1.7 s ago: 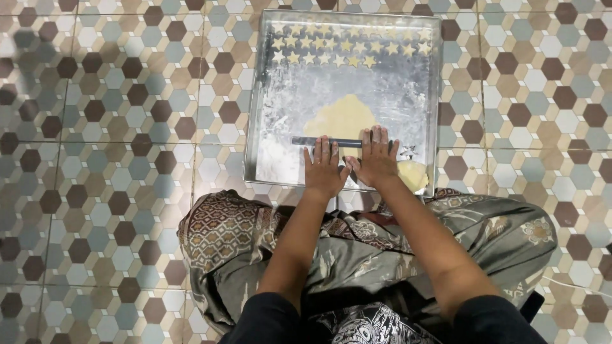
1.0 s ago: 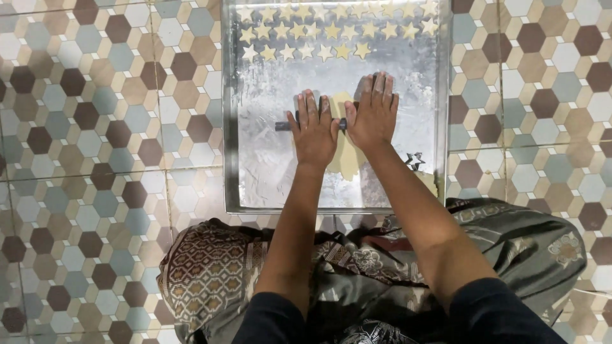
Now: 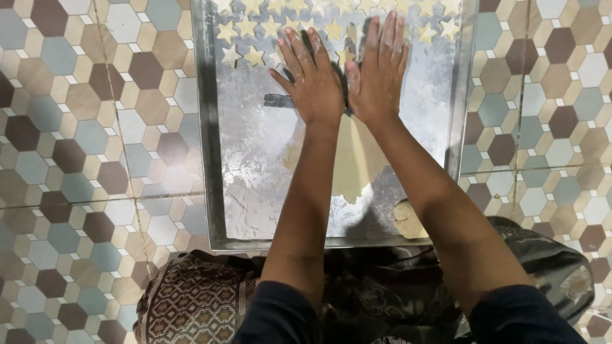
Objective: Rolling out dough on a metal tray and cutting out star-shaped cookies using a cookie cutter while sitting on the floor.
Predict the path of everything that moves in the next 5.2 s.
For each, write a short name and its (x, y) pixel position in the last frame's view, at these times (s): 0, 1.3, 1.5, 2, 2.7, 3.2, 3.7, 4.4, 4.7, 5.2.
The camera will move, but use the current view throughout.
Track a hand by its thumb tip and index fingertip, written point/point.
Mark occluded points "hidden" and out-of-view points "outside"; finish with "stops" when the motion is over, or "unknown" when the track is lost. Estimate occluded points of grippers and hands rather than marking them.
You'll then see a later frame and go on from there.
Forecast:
gray pipe rolling pin: (329, 104) (328, 166) (329, 185) (324, 175) (325, 182) (324, 186) (321, 190) (324, 195) (325, 196) (324, 205)
left hand: (329, 67)/(310, 31) (333, 197)/(323, 168) (320, 195)/(306, 166) (330, 139)/(323, 107) (323, 159)/(314, 130) (325, 169)/(313, 142) (324, 177)/(311, 150) (327, 186)/(311, 159) (328, 187)/(314, 160) (338, 206)/(319, 171)
right hand: (348, 57)/(377, 19) (338, 200)/(354, 164) (367, 207)/(383, 174) (343, 138)/(365, 105) (346, 154)/(366, 124) (342, 166)/(363, 136) (340, 172)/(361, 143) (430, 172)/(470, 159) (365, 170)/(387, 143) (355, 168)/(380, 141)

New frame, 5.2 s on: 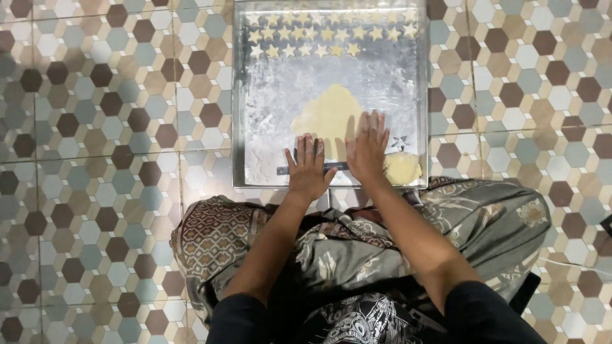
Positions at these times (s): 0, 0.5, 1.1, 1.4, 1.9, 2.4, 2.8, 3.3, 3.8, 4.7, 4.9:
gray pipe rolling pin: (324, 168) (318, 155) (312, 138) (317, 134) (316, 124) (314, 120) (313, 113) (310, 113) (312, 112) (312, 115) (312, 107)
left hand: (335, 166)/(320, 142) (317, 139)/(304, 118) (293, 127)/(278, 109) (292, 118)/(276, 103) (289, 104)/(273, 90) (287, 101)/(271, 85) (281, 88)/(265, 74) (276, 84)/(259, 72) (290, 88)/(272, 70) (288, 96)/(271, 80) (285, 79)/(263, 65)
right hand: (348, 138)/(365, 112) (340, 131)/(351, 107) (323, 106)/(336, 83) (310, 112)/(323, 86) (303, 100)/(310, 71) (300, 96)/(312, 72) (300, 83)/(313, 59) (301, 92)/(311, 66) (303, 88)/(313, 62) (306, 93)/(320, 68) (306, 76)/(323, 51)

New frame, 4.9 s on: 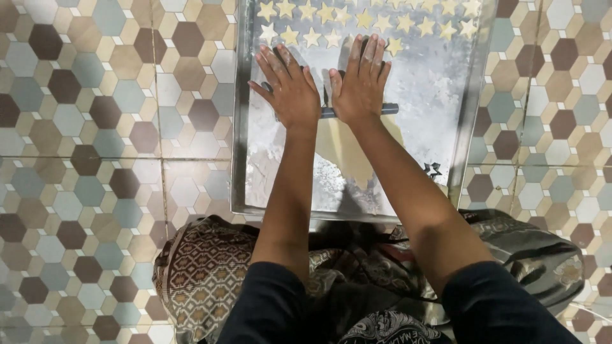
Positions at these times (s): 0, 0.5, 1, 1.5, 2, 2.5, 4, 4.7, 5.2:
gray pipe rolling pin: (337, 112) (335, 114) (340, 154) (341, 154) (341, 128) (338, 154) (338, 122) (337, 148) (343, 170)
left hand: (306, 68)/(279, 47) (316, 84)/(294, 55) (335, 170)/(317, 140) (341, 156)/(331, 125) (344, 103)/(337, 69) (339, 165)/(342, 133) (342, 82)/(322, 54) (348, 157)/(340, 125) (311, 172)/(312, 157)
right hand: (334, 69)/(363, 39) (327, 82)/(361, 49) (340, 170)/(359, 139) (367, 133)/(388, 103) (366, 79)/(391, 43) (363, 135)/(378, 105) (361, 69)/(394, 38) (355, 138)/(379, 108) (372, 186)/(379, 158)

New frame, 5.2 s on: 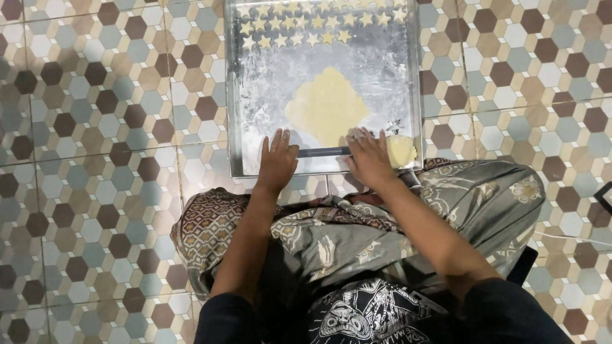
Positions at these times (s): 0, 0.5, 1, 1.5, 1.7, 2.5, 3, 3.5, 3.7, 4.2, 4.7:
gray pipe rolling pin: (320, 152) (320, 141) (324, 113) (326, 101) (329, 95) (329, 94) (330, 91) (331, 91) (333, 91) (333, 89) (334, 86)
left hand: (295, 159)/(295, 146) (295, 133)/(297, 129) (327, 107)/(323, 86) (336, 79)/(332, 54) (342, 71)/(338, 45) (340, 67)/(335, 40) (344, 58)/(337, 33) (340, 55)/(330, 32) (346, 67)/(343, 42) (349, 57)/(343, 33) (351, 52)/(344, 28)
right hand: (344, 160)/(347, 137) (348, 149)/(348, 141) (335, 108)/(351, 89) (348, 82)/(370, 69) (345, 86)/(365, 67) (349, 81)/(369, 67) (351, 77)/(370, 62) (342, 86)/(360, 69) (348, 88)/(364, 68) (352, 77)/(366, 60) (354, 73)/(364, 61)

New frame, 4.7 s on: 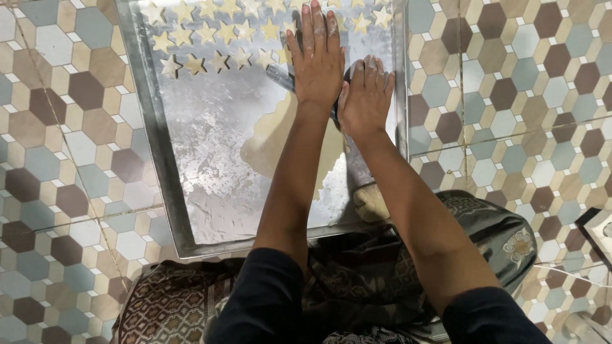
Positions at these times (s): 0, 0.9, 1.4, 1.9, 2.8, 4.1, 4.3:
gray pipe rolling pin: (318, 100) (322, 114) (329, 104) (472, 119) (447, 107) (289, 166) (287, 152)
flattened yellow dough sheet: (305, 140) (305, 140) (305, 140) (305, 140) (297, 121) (279, 165) (279, 165)
left hand: (340, 46)/(328, 11) (296, 129)/(274, 101) (287, 137)/(269, 114) (241, 129)/(232, 118) (249, 127)/(237, 123) (211, 190)/(202, 188) (254, 167)/(240, 142)
right hand: (345, 84)/(360, 63) (334, 121)/(361, 87) (360, 130)/(372, 118) (433, 173)/(436, 166) (404, 156)/(411, 147) (313, 177)/(315, 167) (305, 166)/(311, 154)

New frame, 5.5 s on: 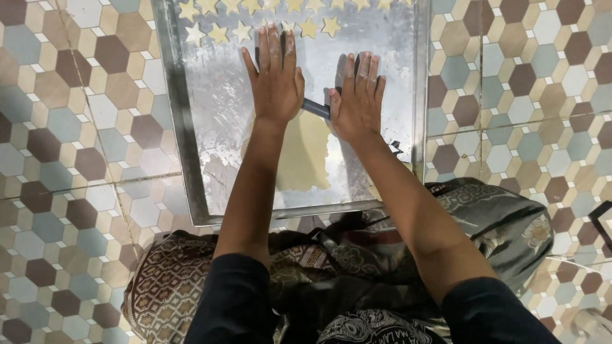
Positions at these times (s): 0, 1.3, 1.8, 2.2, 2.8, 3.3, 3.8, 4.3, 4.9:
gray pipe rolling pin: (314, 108) (314, 137) (316, 114) (316, 113) (314, 155) (312, 138) (312, 128) (306, 132) (304, 127)
left hand: (299, 69)/(289, 33) (303, 120)/(292, 91) (303, 80)/(297, 45) (304, 77)/(293, 40) (305, 160)/(291, 132) (297, 139)/(284, 111) (293, 112)/(273, 89) (299, 124)/(275, 102) (292, 108)/(274, 83)
right hand: (332, 90)/(353, 57) (325, 144)/(338, 112) (336, 92)/(353, 60) (336, 85)/(360, 54) (323, 124)/(325, 88) (308, 112)/(308, 77) (298, 94)/(302, 56) (298, 86)/(308, 49) (292, 83)/(301, 46)

